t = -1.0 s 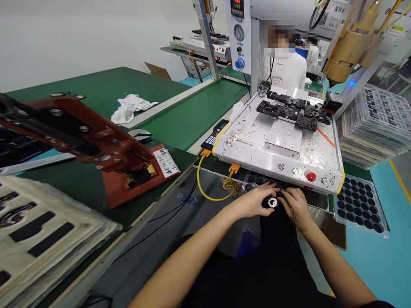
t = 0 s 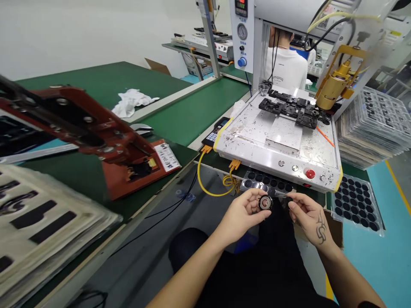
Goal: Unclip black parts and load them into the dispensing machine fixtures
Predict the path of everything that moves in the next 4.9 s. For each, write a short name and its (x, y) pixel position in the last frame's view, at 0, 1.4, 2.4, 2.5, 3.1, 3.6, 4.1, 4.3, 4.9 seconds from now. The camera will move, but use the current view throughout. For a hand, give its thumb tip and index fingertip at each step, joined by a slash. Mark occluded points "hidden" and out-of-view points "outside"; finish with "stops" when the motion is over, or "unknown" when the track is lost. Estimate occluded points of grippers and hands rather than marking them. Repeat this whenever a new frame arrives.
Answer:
round black watch case: (265, 203) (240, 218) (244, 221) (245, 221) (243, 220) (238, 211) (233, 217) (231, 218) (181, 229)
glossy black disc cover: (287, 202) (253, 212) (245, 218) (245, 218) (243, 217) (237, 209) (232, 215) (230, 216) (179, 227)
left hand: (271, 213)/(267, 197) (233, 219)/(242, 204) (241, 222)/(249, 205) (241, 222)/(249, 206) (242, 227)/(246, 209) (234, 222)/(231, 208) (234, 224)/(234, 216) (231, 225)/(232, 211) (175, 241)/(181, 225)
right hand: (289, 201)/(286, 198) (254, 210)/(260, 217) (250, 216)/(256, 222) (250, 216)/(256, 222) (246, 218)/(255, 218) (240, 213)/(246, 210) (236, 216)/(236, 213) (235, 218)/(234, 214) (189, 228)/(190, 223)

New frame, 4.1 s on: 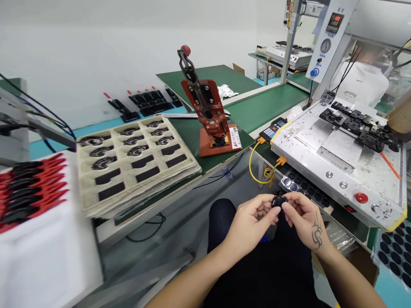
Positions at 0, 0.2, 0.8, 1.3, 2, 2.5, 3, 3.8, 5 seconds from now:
round black watch case: (279, 203) (277, 203) (245, 192) (96, 294) hidden hidden hidden hidden hidden
glossy black disc cover: (279, 201) (277, 201) (245, 191) (90, 295) hidden hidden hidden hidden hidden
left hand: (280, 209)/(279, 202) (277, 208)/(279, 197) (243, 199)/(247, 190) outside/(96, 275) unknown
right hand: (283, 203)/(280, 201) (282, 204)/(279, 201) (250, 195)/(250, 191) (117, 281)/(111, 277) unknown

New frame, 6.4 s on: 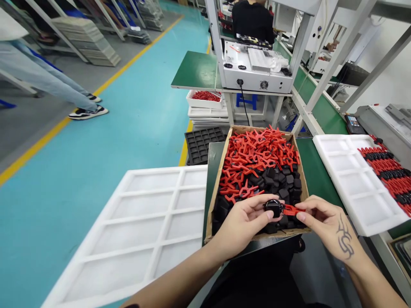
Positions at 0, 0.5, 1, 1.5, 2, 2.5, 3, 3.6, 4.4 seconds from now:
round black watch case: (273, 208) (274, 210) (274, 212) (286, 212) (298, 213) (307, 212) (313, 218) stops
black square pad: (274, 210) (274, 213) (275, 214) (286, 215) (298, 215) (307, 215) (314, 222) (313, 223) (310, 224)
red spring clip: (292, 210) (288, 214) (288, 215) (299, 215) (311, 217) (320, 217) (328, 224) (322, 224) (320, 226)
red spring clip: hidden hidden hidden hidden (242, 150) (278, 180) (296, 215) (298, 217) (299, 220)
left hand: (278, 214)/(280, 200) (280, 217)/(282, 202) (281, 218)/(283, 203) (250, 177)/(257, 174) (244, 156)/(243, 158) (271, 182)/(264, 187) (292, 215)/(292, 214) (294, 217)/(293, 216) (295, 220)/(293, 215)
right hand: (297, 214)/(295, 212) (292, 217)/(290, 214) (292, 219)/(289, 214) (306, 217)/(300, 214) (319, 219)/(311, 214) (330, 219)/(321, 214) (338, 226)/(328, 221) (333, 225)/(323, 221) (330, 229)/(322, 223)

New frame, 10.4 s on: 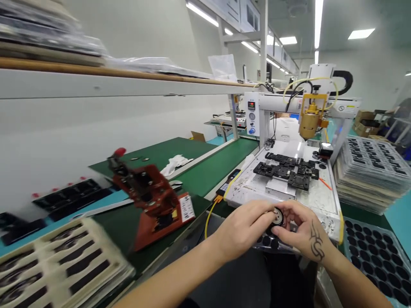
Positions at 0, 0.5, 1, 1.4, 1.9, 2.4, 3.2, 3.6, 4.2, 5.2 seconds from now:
round black watch case: (303, 171) (303, 171) (303, 169) (304, 151) (284, 163) (270, 183) (271, 251) (271, 252) (272, 249) (242, 267)
round black watch case: (277, 216) (348, 198) (352, 188) (313, 169) (304, 169) (304, 170) (304, 160) stops
glossy black disc cover: hidden hidden hidden hidden hidden hidden hidden (282, 239) (292, 253) (265, 265)
left hand: (272, 222)/(279, 217) (310, 170)/(307, 165) (316, 169)/(312, 167) (310, 158)/(308, 152) (286, 169)/(285, 160) (270, 194)/(272, 180) (269, 263)/(278, 249) (269, 262)/(276, 250) (274, 261)/(275, 244) (236, 264)/(247, 252)
right hand: (274, 228)/(273, 211) (346, 203)/(347, 192) (350, 192)/(350, 186) (311, 173)/(314, 169) (306, 171)/(307, 169) (305, 168)/(309, 169) (284, 246)/(277, 243) (281, 251)/(274, 250) (293, 251)/(292, 249) (265, 258)/(272, 268)

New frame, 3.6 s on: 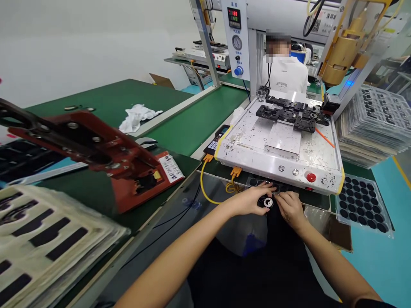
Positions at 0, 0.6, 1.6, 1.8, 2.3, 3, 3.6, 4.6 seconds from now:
round black watch case: (268, 203) (271, 202) (241, 223) (240, 224) (239, 226) stops
glossy black disc cover: (277, 192) (291, 205) (266, 217) stops
left hand: (267, 210)/(273, 201) (273, 211)/(274, 198) (239, 221)/(248, 208) (237, 223)/(247, 209) (237, 224)/(246, 210) (238, 227)/(248, 211) stops
right hand: (277, 201)/(270, 200) (292, 203)/(290, 201) (267, 211)/(273, 218) stops

